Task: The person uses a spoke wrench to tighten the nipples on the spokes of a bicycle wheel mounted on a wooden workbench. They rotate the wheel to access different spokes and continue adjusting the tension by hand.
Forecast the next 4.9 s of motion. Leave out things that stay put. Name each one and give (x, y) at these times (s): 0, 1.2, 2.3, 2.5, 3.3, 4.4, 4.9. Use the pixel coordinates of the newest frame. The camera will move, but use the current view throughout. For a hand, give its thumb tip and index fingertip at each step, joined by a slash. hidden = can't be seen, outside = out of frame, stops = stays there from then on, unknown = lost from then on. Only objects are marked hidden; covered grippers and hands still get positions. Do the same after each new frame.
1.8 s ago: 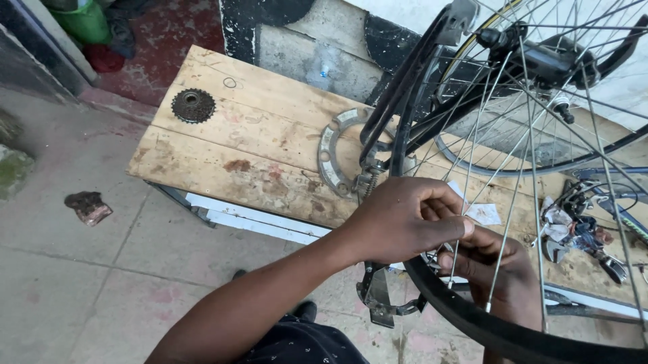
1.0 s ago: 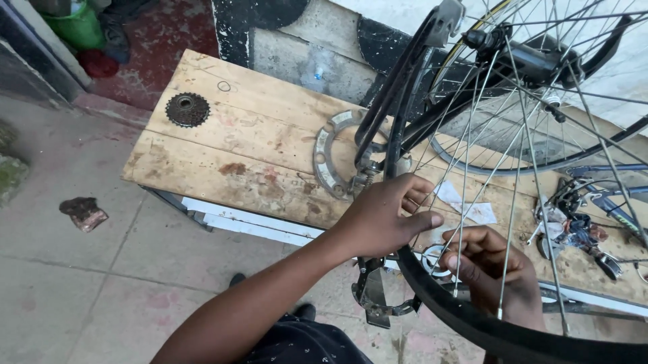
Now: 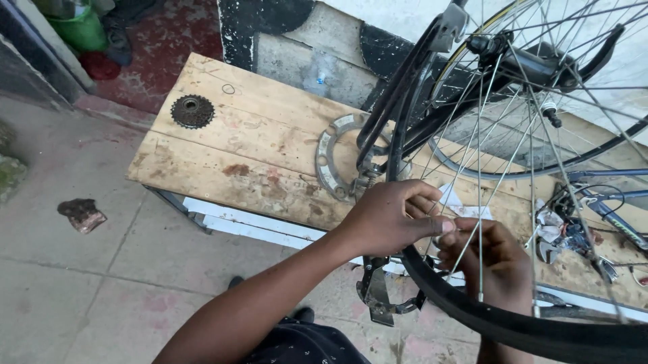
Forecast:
ring-shaped metal spoke wrench: (441, 241) (434, 261) (443, 251) (441, 252) (440, 253) (479, 241) (507, 250)
bicycle wheel with yellow rim tape: (529, 67) (530, 67) (528, 67) (530, 66) (528, 65) (533, 70) (550, 82)
left hand: (452, 226)/(440, 198) (470, 233)/(456, 218) (442, 213)/(437, 183) (442, 213)/(437, 183) (438, 209)/(438, 182) (455, 226)/(444, 196) (516, 247)/(535, 233)
right hand: (448, 236)/(456, 227) (435, 258)/(444, 249) (446, 260)/(454, 243) (434, 258)/(451, 244) (440, 259)/(431, 236) (495, 250)/(472, 224) (518, 251)/(497, 242)

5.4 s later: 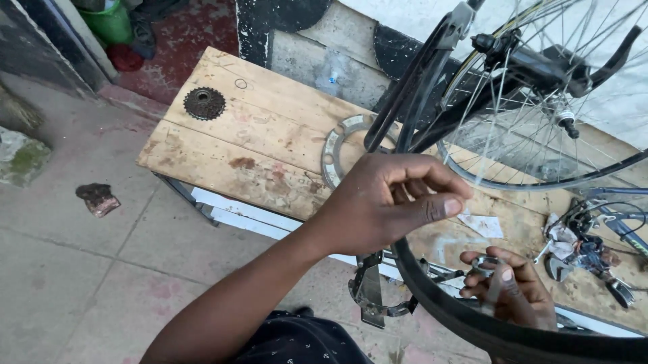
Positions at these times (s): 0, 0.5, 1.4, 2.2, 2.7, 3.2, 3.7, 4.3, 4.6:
ring-shaped metal spoke wrench: (487, 265) (486, 270) (484, 268) (501, 276) (519, 264) (447, 258) (442, 253) (436, 255) (436, 263)
left hand: (459, 206)/(467, 198) (495, 221)/(533, 211) (434, 194)/(432, 190) (416, 176)/(424, 172) (451, 217)/(451, 215) (437, 207)/(439, 205) stops
right hand: (498, 269)/(488, 252) (502, 269)/(490, 254) (501, 276)/(488, 260) (518, 286)/(511, 272) (522, 282)/(528, 255) (447, 275)/(449, 244) (440, 271)/(446, 247) (425, 267)/(435, 244) (437, 271)/(443, 252)

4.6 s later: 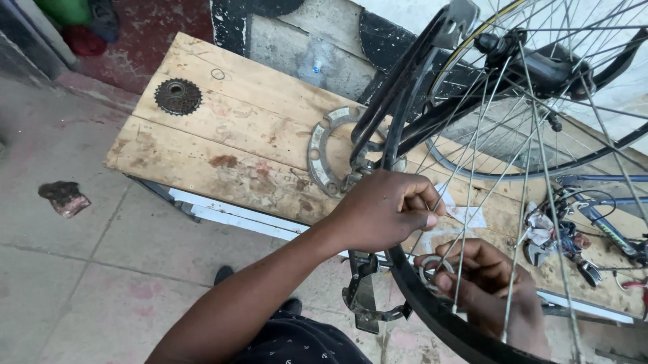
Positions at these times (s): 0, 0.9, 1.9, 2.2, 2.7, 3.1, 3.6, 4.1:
ring-shaped metal spoke wrench: (435, 272) (452, 282) (457, 287) (452, 283) (457, 270) (431, 271) (425, 267) (429, 273)
left hand: (436, 218)/(438, 216) (451, 226)/(448, 227) (453, 231)/(450, 231) (447, 229)/(440, 230) (444, 230)/(438, 229) (466, 245)/(463, 226) (464, 243)/(458, 230) (478, 249)/(475, 237)
right hand: (437, 280)/(441, 260) (462, 293)/(435, 255) (468, 268)/(481, 271) (469, 263)/(483, 267) (469, 260)/(473, 257) (450, 253)/(442, 244) (425, 261)/(438, 253) (431, 268)/(422, 249)

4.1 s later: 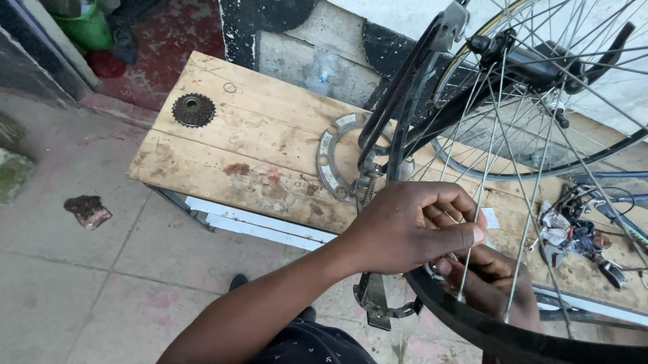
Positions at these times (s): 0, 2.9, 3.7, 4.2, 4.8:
ring-shaped metal spoke wrench: (437, 267) hidden (404, 342) (408, 363) outside
bicycle wheel with yellow rim tape: (525, 67) (553, 86) stops
left hand: (478, 234)/(477, 226) (358, 308)/(358, 308) (354, 309)/(351, 299) (351, 296)/(347, 281) (367, 303)/(359, 278)

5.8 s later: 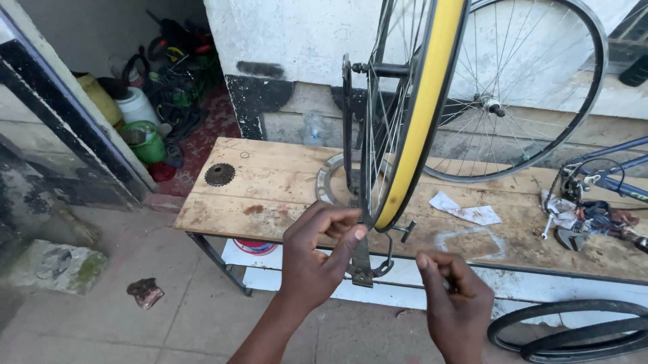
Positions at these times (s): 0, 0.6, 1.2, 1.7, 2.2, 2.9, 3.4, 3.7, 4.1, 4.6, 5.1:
ring-shaped metal spoke wrench: (405, 316) (416, 244) (413, 237) (421, 239) (406, 251) hidden hidden hidden hidden hidden (418, 357)
left hand: (359, 228)/(360, 214) (373, 217)/(376, 204) (373, 220)/(377, 210) (367, 232)/(370, 225) (374, 207)/(380, 174) (386, 203)/(391, 172) (392, 206)/(388, 180) (355, 213)/(363, 195) (363, 191)/(376, 205) (337, 152)/(367, 136) (315, 238)/(316, 235)
right hand: (423, 261)/(420, 263) (389, 215)/(402, 209) (394, 203)/(410, 203) (396, 200)/(412, 196) (383, 219)/(396, 220) (382, 250)/(391, 267) (373, 250)/(375, 244) (407, 286)/(404, 287) (419, 327)/(416, 337) (418, 331)/(415, 337) (414, 337)/(411, 346)

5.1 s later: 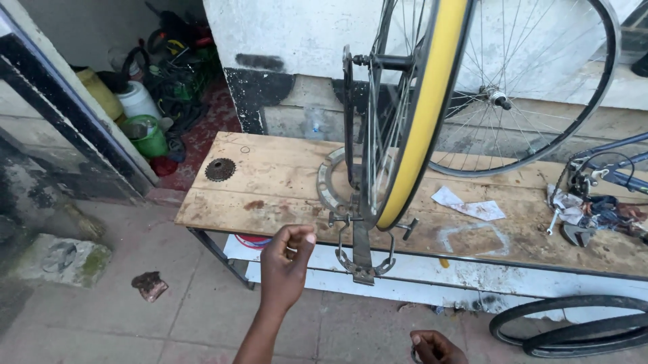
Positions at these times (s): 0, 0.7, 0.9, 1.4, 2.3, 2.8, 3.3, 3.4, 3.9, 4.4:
ring-shaped metal spoke wrench: (416, 354) (413, 355) (414, 351) (421, 291) (406, 272) (413, 260) stops
left hand: (311, 235)/(313, 232) (315, 240)/(317, 234) (318, 241)/(319, 234) (321, 249)/(320, 241) (299, 258)/(302, 254) (288, 262)/(292, 263) (286, 274)/(289, 276) (287, 277)/(290, 278) (288, 283)/(291, 285) (291, 284)/(294, 287)
right hand: (412, 334)/(409, 342) (410, 338)/(406, 343) (412, 331)/(408, 333) (420, 268)/(412, 266) (401, 250)/(392, 249) (410, 237)/(403, 224) (406, 230)/(399, 211) (406, 232)/(400, 210) (403, 239)/(404, 211) (403, 235)/(400, 215)

